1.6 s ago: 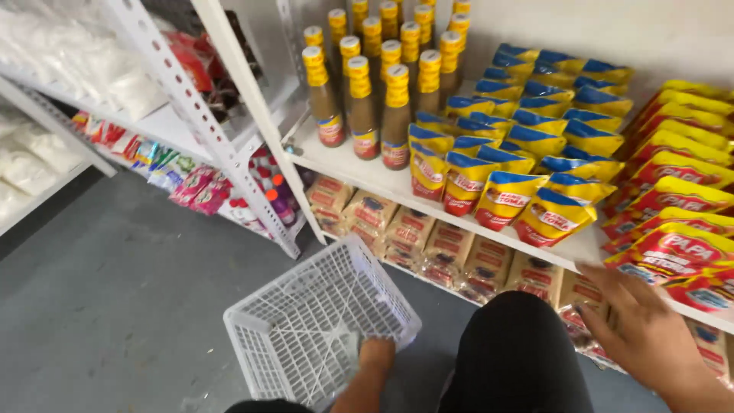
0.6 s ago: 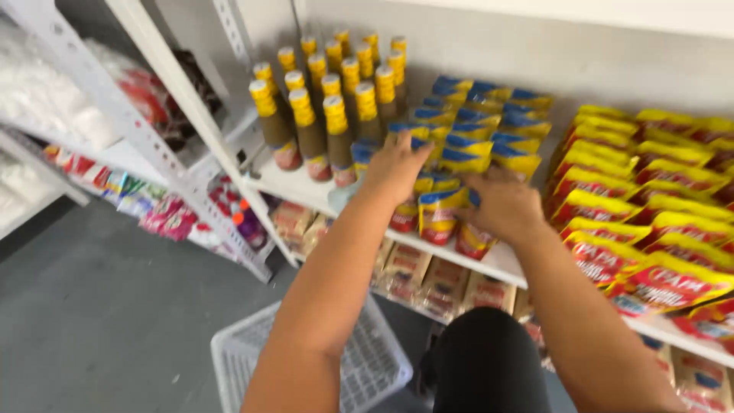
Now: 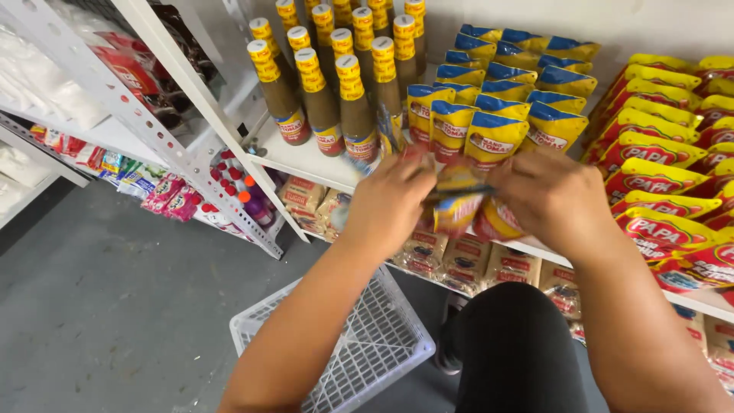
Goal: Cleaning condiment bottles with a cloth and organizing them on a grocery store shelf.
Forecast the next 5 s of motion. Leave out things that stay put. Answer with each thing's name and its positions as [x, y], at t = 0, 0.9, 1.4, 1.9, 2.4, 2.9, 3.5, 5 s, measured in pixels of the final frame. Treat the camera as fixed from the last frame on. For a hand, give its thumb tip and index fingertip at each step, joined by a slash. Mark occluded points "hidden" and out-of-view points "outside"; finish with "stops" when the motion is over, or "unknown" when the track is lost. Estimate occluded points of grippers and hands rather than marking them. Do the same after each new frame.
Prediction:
gray-blue cleaning cloth: [342, 216] [339, 174] [337, 155] [359, 136] [399, 174] [293, 372] hidden hidden
bunch of yellow-and-blue sauce pouches: [461, 201] [368, 276] stops
bunch of yellow-and-blue sauce pouches: [495, 120] [495, 120] [495, 120] [477, 116] [445, 152] [340, 324] [380, 325] [380, 325]
bunch of yellow-and-blue sauce pouches: [525, 55] [525, 55] [525, 55] [525, 55] [525, 55] [525, 55] [525, 55] [509, 82]
left hand: [413, 206]/[427, 185] [332, 305]/[327, 275] [410, 152]/[439, 62] [427, 127]/[452, 44] [420, 134]/[412, 125] [321, 312]/[313, 308] [346, 288]/[349, 270] [464, 52]/[465, 47]
right hand: [504, 195]/[483, 176] [355, 279]/[358, 249] [493, 137]/[520, 49] [479, 122]/[496, 70] [458, 148]/[462, 132] [352, 317]/[349, 300] [416, 195]/[419, 170] [514, 45]/[521, 41]

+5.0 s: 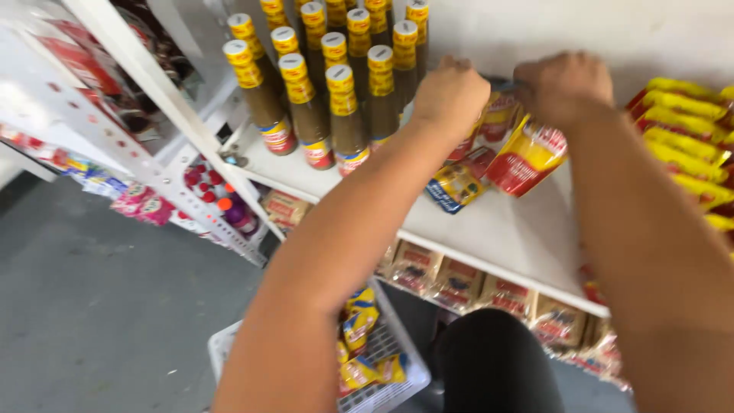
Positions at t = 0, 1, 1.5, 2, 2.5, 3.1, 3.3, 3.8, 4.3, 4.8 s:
gray-blue cleaning cloth: hidden hidden [367, 247] [332, 361] [371, 328] [441, 213] [431, 174] [548, 110] [435, 159] [308, 181]
bunch of yellow-and-blue sauce pouches: [510, 132] [337, 361] [337, 361] hidden hidden hidden hidden hidden hidden hidden
yellow-and-blue sauce pouch: [395, 189] [395, 189] [403, 180] [328, 296] hidden hidden hidden hidden hidden hidden
yellow-and-blue sauce pouch: [461, 181] [461, 181] [472, 176] [378, 297] hidden hidden hidden hidden hidden hidden
left hand: [461, 96]/[462, 90] [324, 279]/[320, 265] [386, 203]/[353, 178] [331, 290]/[320, 288] [357, 303]/[334, 254] [410, 184]/[414, 178] [408, 182]/[412, 181] [419, 184]/[420, 182] [415, 188]/[414, 195] [305, 245]/[321, 257]
right hand: [516, 92]/[523, 88] [389, 222]/[390, 209] [448, 206]/[453, 196] [398, 286]/[400, 279] [384, 332]/[381, 301] [439, 259]/[429, 228] [429, 204]/[426, 178] [511, 119]/[536, 103] [419, 204]/[415, 166] [314, 198]/[296, 184]

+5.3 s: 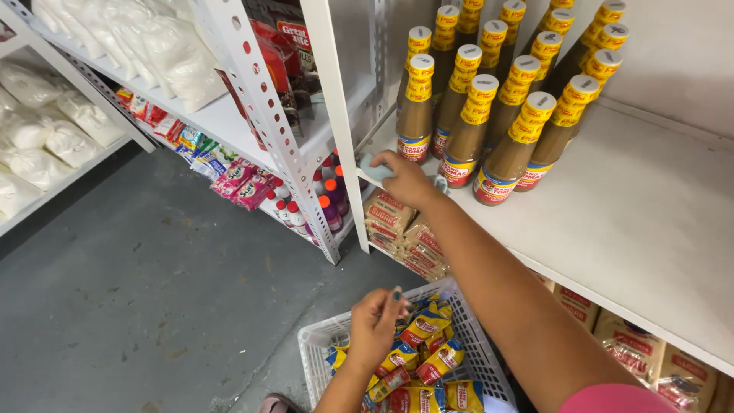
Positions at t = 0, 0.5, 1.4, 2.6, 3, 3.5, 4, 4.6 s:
gray-blue cleaning cloth: [378, 170] [551, 255] [517, 235] [573, 164] [566, 175] [511, 336] [403, 375] [372, 352]
pair of yellow-capped brown sauce bottles: [487, 147] [487, 147] [487, 147] [510, 138] [521, 142] [421, 296] [361, 359] [341, 337]
yellow-capped brown sauce bottle: [550, 138] [550, 138] [550, 138] [575, 112] [599, 124] [489, 287] [398, 348] [368, 328]
left hand: [396, 296]/[403, 307] [410, 309]/[416, 317] [428, 325]/[427, 316] [530, 152]/[527, 102] [551, 153]/[532, 118] [462, 321]/[439, 289] [379, 354]/[365, 342] [358, 330]/[343, 324]
right hand: [388, 183]/[376, 163] [572, 277]/[555, 254] [511, 238]/[497, 215] [555, 137]/[561, 86] [590, 137]/[571, 116] [507, 297]/[502, 255] [397, 348]/[391, 333] [367, 329]/[363, 312]

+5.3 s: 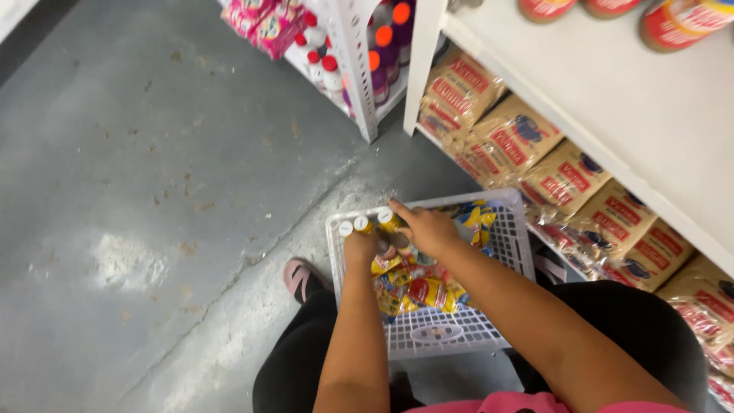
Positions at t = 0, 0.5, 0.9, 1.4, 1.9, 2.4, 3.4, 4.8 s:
gray-blue cleaning cloth: [420, 255] [701, 141] outside outside outside [508, 306] [458, 251] outside
pair of yellow-capped brown sauce bottles: [364, 237] [393, 250] stops
pair of yellow-capped brown sauce bottles: outside outside outside outside [709, 70] [448, 276] [433, 228] hidden
yellow-capped brown sauce bottle: outside outside outside outside outside [513, 266] [471, 225] hidden
left hand: [377, 228]/[365, 238] [456, 173]/[448, 146] outside outside outside [471, 271]/[462, 246] [446, 228]/[423, 213] outside
right hand: [402, 232]/[393, 200] [692, 104]/outside outside outside outside [506, 264]/[520, 242] [467, 230]/[476, 203] outside

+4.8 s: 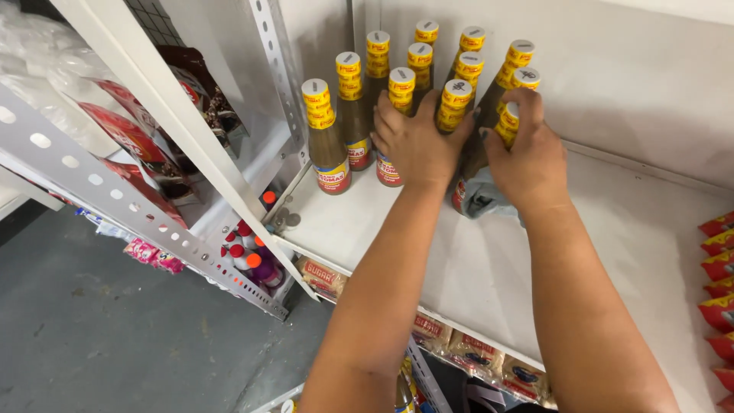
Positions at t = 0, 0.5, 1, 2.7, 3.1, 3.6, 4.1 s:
gray-blue cleaning cloth: [487, 197] [471, 229] hidden hidden [429, 138] [401, 113] [405, 207]
pair of yellow-capped brown sauce bottles: [420, 128] [403, 177] outside hidden hidden hidden hidden
yellow-capped brown sauce bottle: [487, 155] [486, 192] outside hidden hidden hidden hidden
pair of yellow-capped brown sauce bottles: [341, 128] [341, 128] [341, 128] [341, 128] [341, 128] [346, 109] [306, 175]
yellow-capped brown sauce bottle: [420, 69] [420, 69] [420, 69] [420, 69] [420, 69] [400, 78] [405, 153]
left hand: [473, 115]/[437, 90] [445, 180]/[417, 151] outside [382, 350]/[384, 337] [331, 94]/[297, 68] [364, 90]/[370, 59] [334, 199]/[322, 146]
right hand: [489, 137]/[513, 99] [488, 190]/[516, 155] outside/[438, 402] unknown

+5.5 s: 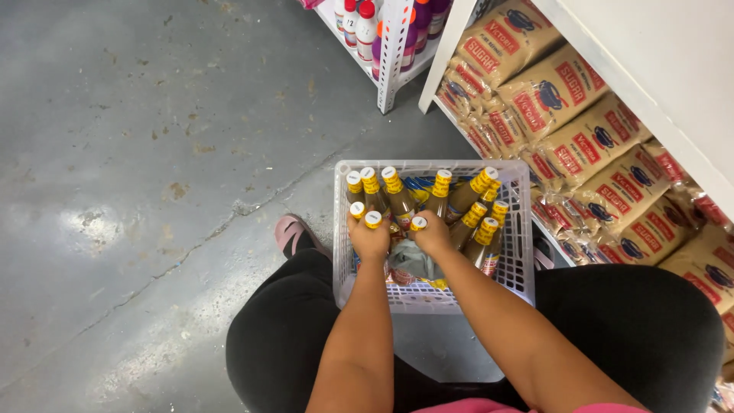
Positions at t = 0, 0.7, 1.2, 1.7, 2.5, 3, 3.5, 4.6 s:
gray-blue cleaning cloth: [413, 259] [408, 264] [428, 270] [639, 167] outside outside outside [526, 244]
yellow-capped brown sauce bottle: [417, 229] [404, 233] [410, 247] hidden hidden hidden hidden hidden
yellow-capped brown sauce bottle: outside outside outside outside outside outside outside [407, 238]
pair of yellow-capped brown sauce bottles: outside outside outside outside outside outside outside [452, 251]
left hand: [386, 220]/[373, 207] [387, 216]/[370, 213] [382, 227]/[368, 221] [499, 143]/[448, 103] outside outside outside [418, 221]/[416, 210]
right hand: [409, 233]/[414, 220] [408, 231]/[412, 216] [420, 238]/[427, 210] [659, 124]/[668, 54] outside outside outside [455, 246]/[455, 224]

